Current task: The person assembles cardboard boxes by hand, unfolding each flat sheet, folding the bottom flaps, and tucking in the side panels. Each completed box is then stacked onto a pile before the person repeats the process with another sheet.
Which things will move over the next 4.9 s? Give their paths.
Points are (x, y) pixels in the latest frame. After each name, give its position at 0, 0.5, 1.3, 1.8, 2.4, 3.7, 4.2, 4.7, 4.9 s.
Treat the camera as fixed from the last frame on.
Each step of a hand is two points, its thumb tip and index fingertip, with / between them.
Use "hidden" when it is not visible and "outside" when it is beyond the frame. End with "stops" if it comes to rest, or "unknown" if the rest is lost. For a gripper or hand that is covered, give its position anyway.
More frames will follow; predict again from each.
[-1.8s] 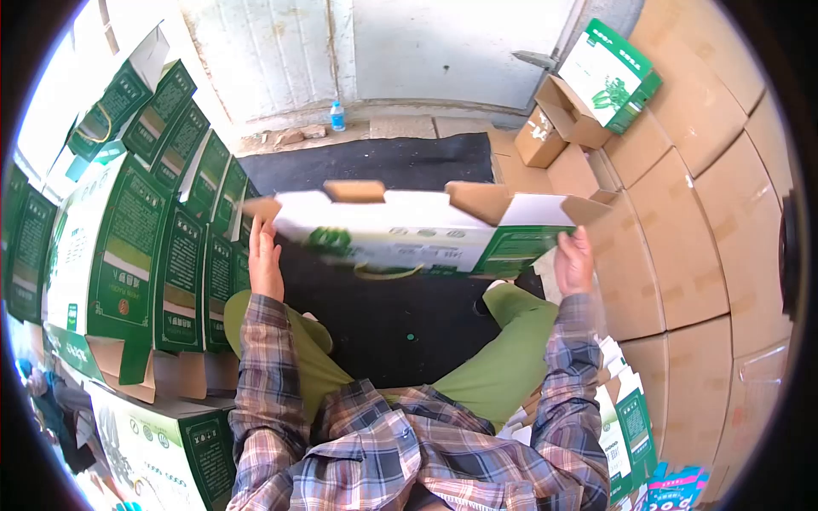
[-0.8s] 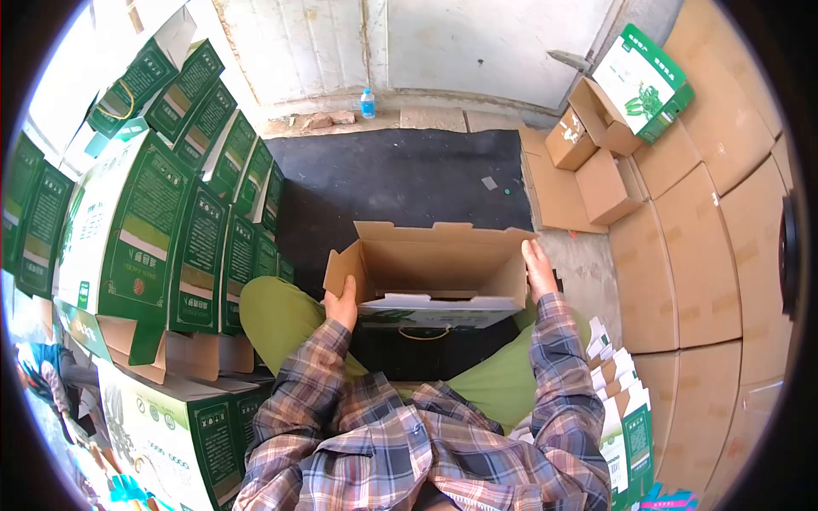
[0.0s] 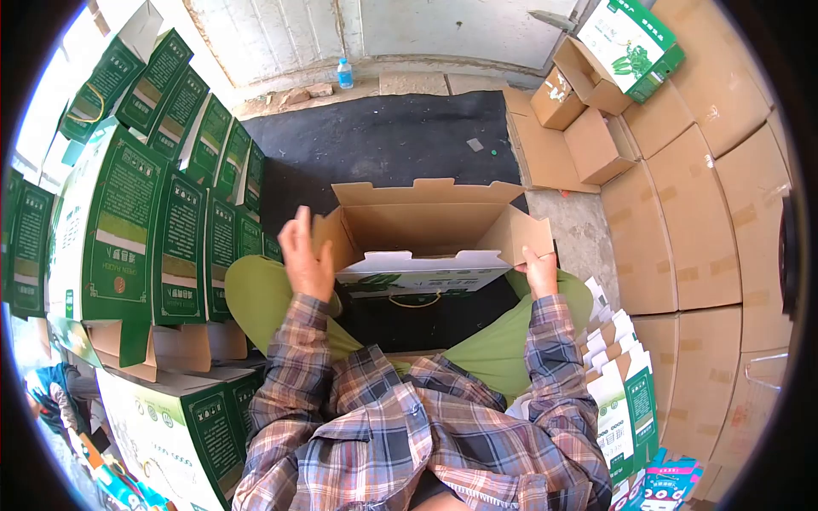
green and white cardboard gift box: (428, 243) (432, 251) (424, 248) (419, 246) (419, 249) (420, 265) (429, 217) (420, 248) (419, 260)
left hand: (326, 241)/(307, 205) (364, 245)/(365, 226) (331, 254)/(313, 225) (366, 246)/(365, 223) (389, 275)/(378, 246) (324, 222)/(342, 231) (311, 221)/(330, 223) (332, 232)/(341, 240) (353, 256)/(338, 242)

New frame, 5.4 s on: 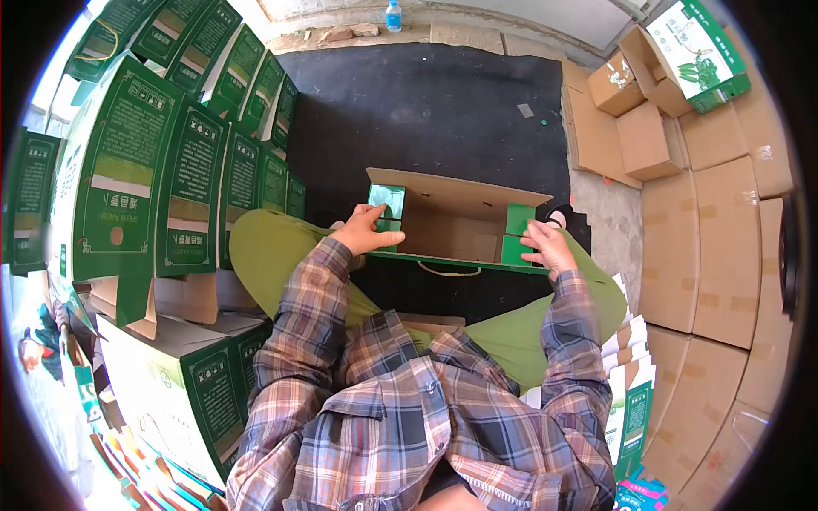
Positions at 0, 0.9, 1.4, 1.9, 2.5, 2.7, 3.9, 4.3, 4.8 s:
green and white cardboard gift box: (454, 225) (460, 216) (454, 219) (454, 212) (457, 180) (481, 84) (49, 169) (33, 184) hidden
left hand: (401, 239)/(380, 202) (408, 242)/(408, 212) (404, 258)/(421, 216) (411, 263)/(427, 216) (435, 223)/(412, 182) (427, 149)/(391, 105) unknown
right hand: (530, 221)/(530, 219) (501, 266)/(504, 224) (500, 271)/(501, 224) (494, 270)/(501, 218) (575, 217)/(594, 190) (596, 214)/(608, 194) (577, 210)/(579, 196) (626, 222)/(629, 207) (589, 333)/(596, 334)

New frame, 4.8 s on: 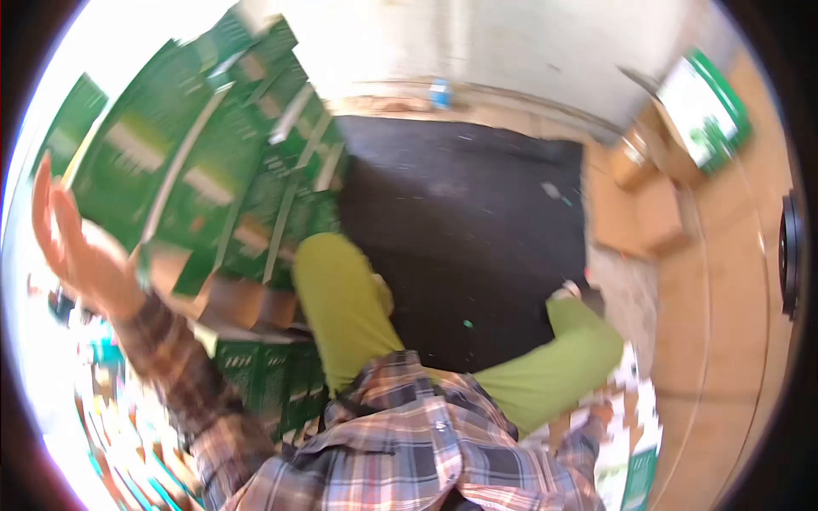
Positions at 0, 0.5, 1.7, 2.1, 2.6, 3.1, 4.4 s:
green and white cardboard gift box: (626, 466) (613, 488) (700, 405) (596, 234) (480, 245) (476, 249) (473, 259)
left hand: (60, 184)/(52, 161) (436, 283)/(446, 276) (433, 284)/(439, 275) (399, 223)/(397, 208) (368, 214)/(375, 206) (386, 237)/(390, 227) (372, 224)/(374, 188)
right hand: (594, 399)/(601, 400) (535, 470)/(571, 459) (731, 411)/(739, 401) (692, 296)/(700, 280) (601, 236)/(606, 224) (589, 233)/(606, 227) (564, 299)/(579, 264)

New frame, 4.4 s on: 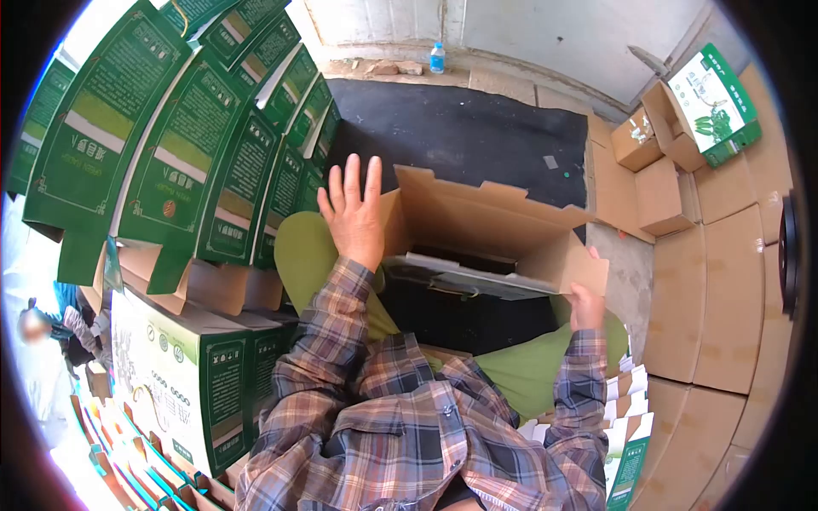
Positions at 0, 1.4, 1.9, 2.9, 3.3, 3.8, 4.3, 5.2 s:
green and white cardboard gift box: (486, 240) (482, 246) (479, 248) (474, 267) (490, 222) (487, 243) (486, 237) (481, 233)
left hand: (370, 198)/(374, 158) (427, 256)/(420, 216) (439, 269)/(442, 239) (392, 203)/(407, 213) (380, 195)/(395, 199) (412, 216)/(406, 202) (425, 244)/(420, 199) (419, 220)/(423, 203)
right hand: (574, 284)/(591, 247) (553, 274)/(544, 263) (524, 293)/(531, 259) (561, 261)/(547, 263) (579, 249)/(568, 248) (563, 263)/(551, 265) (547, 273)/(556, 247) (522, 275)/(532, 242)

